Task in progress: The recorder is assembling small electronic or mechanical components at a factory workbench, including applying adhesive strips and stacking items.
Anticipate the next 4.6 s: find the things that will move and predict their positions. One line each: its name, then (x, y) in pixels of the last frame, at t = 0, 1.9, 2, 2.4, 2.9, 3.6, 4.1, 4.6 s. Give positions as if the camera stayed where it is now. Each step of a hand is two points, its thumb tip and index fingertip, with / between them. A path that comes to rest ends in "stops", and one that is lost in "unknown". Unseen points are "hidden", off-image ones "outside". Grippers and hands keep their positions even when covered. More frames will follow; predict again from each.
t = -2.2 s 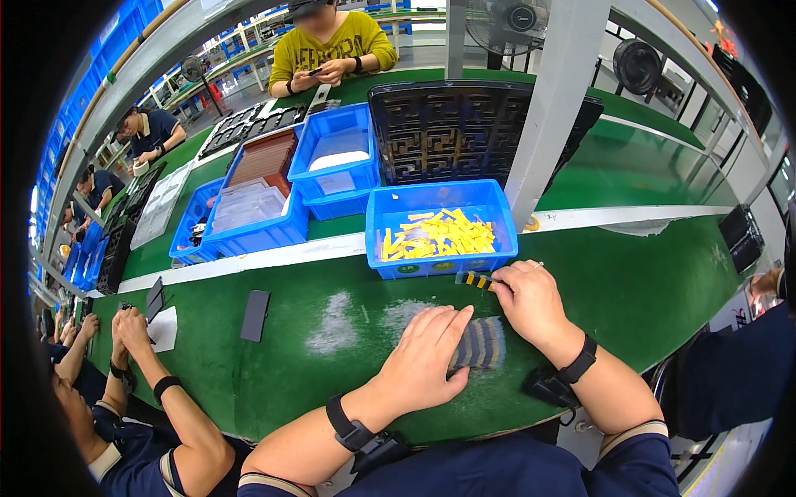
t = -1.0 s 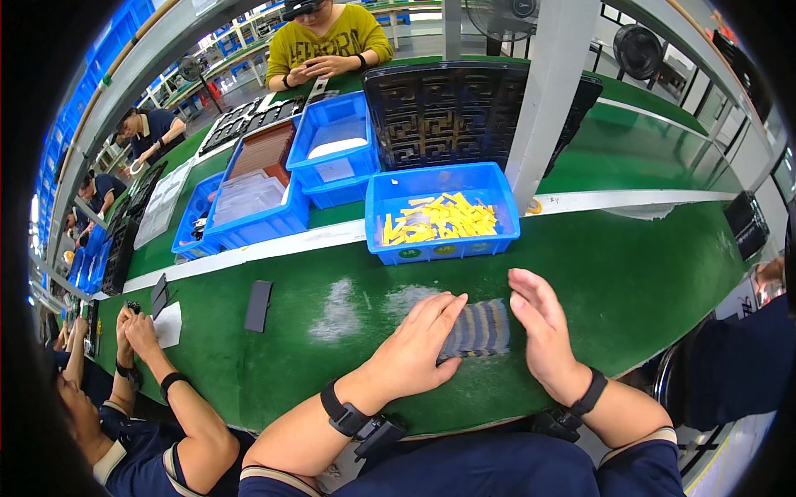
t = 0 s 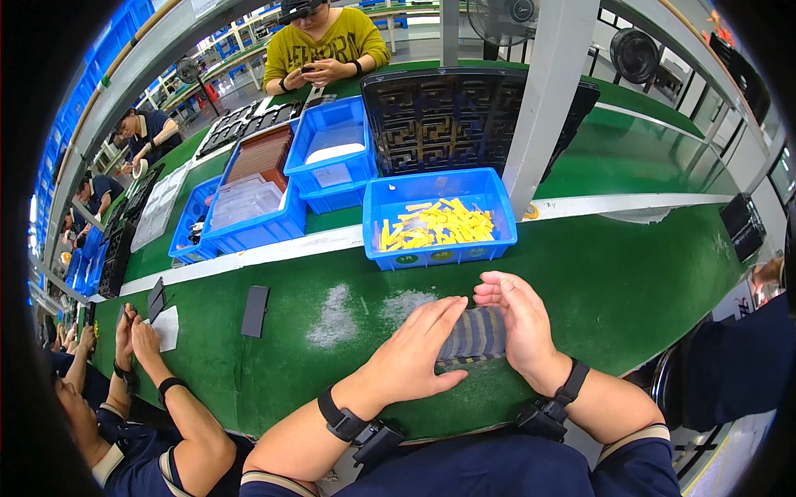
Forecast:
stack of yellow-and-black striped adhesive sheets: (473, 335) (553, 237) (551, 234) (528, 234) stops
left hand: (461, 369)/(469, 299) (413, 312)/(390, 259) (401, 297)/(384, 249) (404, 298)/(385, 248) unknown
right hand: (507, 279)/(486, 276) (566, 235)/(545, 217) (561, 227)/(544, 219) (532, 226)/(517, 220) (525, 227)/(517, 209) (519, 294)/(541, 212) (520, 286)/(540, 211) (524, 278)/(537, 212)

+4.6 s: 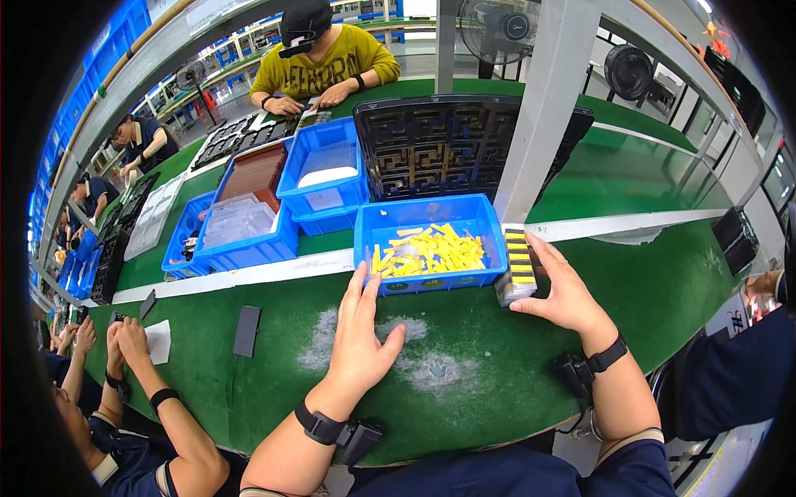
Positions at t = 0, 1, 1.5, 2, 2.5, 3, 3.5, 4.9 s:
right hand: (514, 303)/(528, 237) (600, 349)/(621, 305) (639, 394)/(652, 372) (697, 332)/(700, 327) (735, 279)/(735, 276) (713, 283)/(713, 279) (588, 373)/(599, 353) (415, 457)/(400, 455)

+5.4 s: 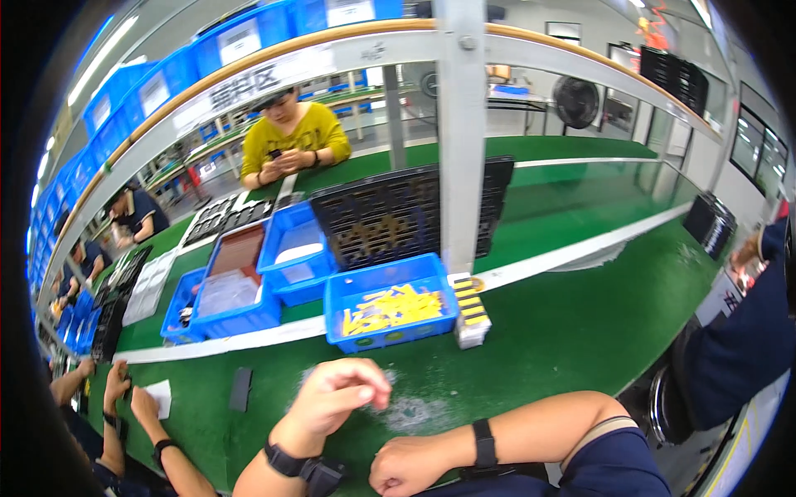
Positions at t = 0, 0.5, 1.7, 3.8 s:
left hand: (371, 396)/(385, 392) outside outside unknown

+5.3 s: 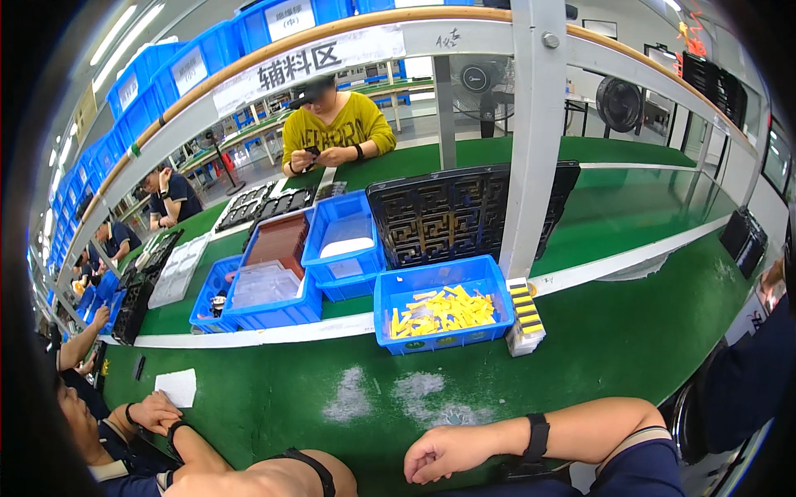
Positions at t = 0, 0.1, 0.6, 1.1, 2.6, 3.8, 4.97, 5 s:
small blue bin with a white oval item: (342, 237) (342, 237) (341, 235) (288, 222) (279, 234) stops
right hand: (416, 480)/(415, 482) (424, 469)/(422, 470) (469, 446)/(457, 452) (473, 444)/(457, 449) (471, 450)/(458, 452) stops

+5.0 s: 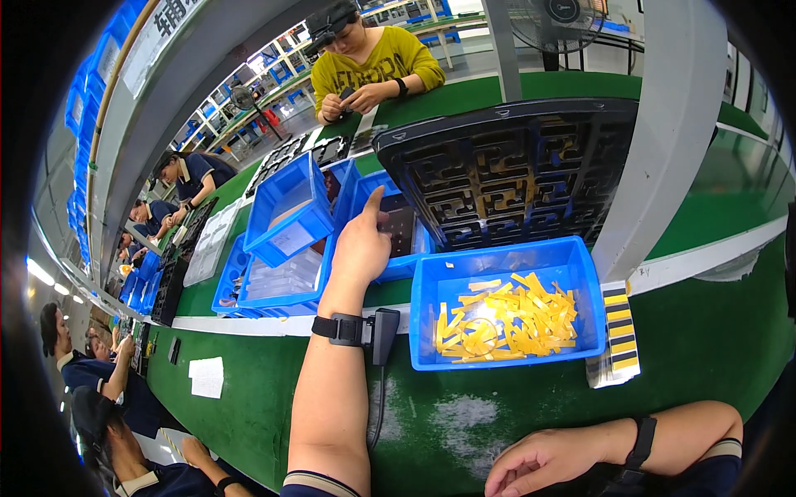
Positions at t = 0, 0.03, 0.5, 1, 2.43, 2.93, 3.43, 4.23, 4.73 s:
small blue bin with a white oval item: (287, 210) (287, 210) (287, 210) (287, 210) (287, 210) (287, 210) (287, 210) (287, 203) (371, 185)
left hand: (374, 242)/(376, 195) (375, 240)/(378, 193) (377, 237)/(380, 193) (385, 242)/(394, 196) (379, 242)/(389, 198) (373, 237)/(376, 197) (376, 239)/(380, 203) (293, 234)/(290, 218) (380, 232)/(385, 212)

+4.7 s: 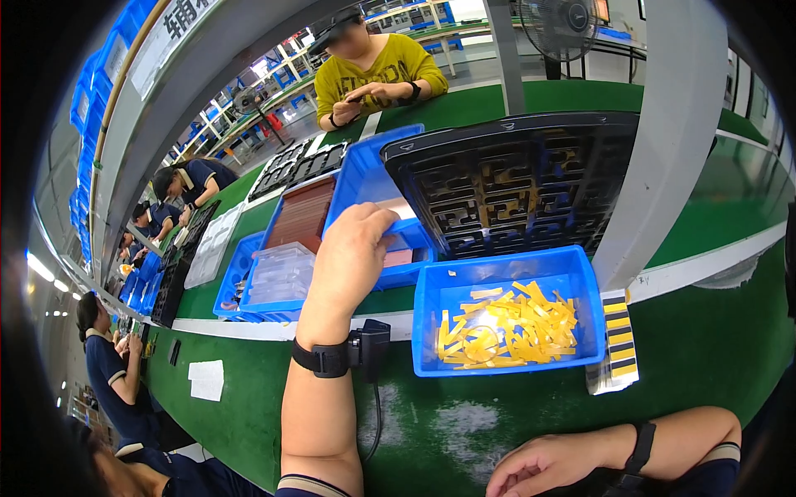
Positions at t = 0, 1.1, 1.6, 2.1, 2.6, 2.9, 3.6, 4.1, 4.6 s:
left hand: (385, 239)/(390, 220) (436, 254)/(442, 237) (504, 378)/(498, 344) (500, 372)/(497, 344) (497, 372)/(497, 350) stops
right hand: outside outside (519, 481)/(507, 480) (529, 483)/(517, 481) (530, 483)/(516, 480) (525, 480)/(513, 482) stops

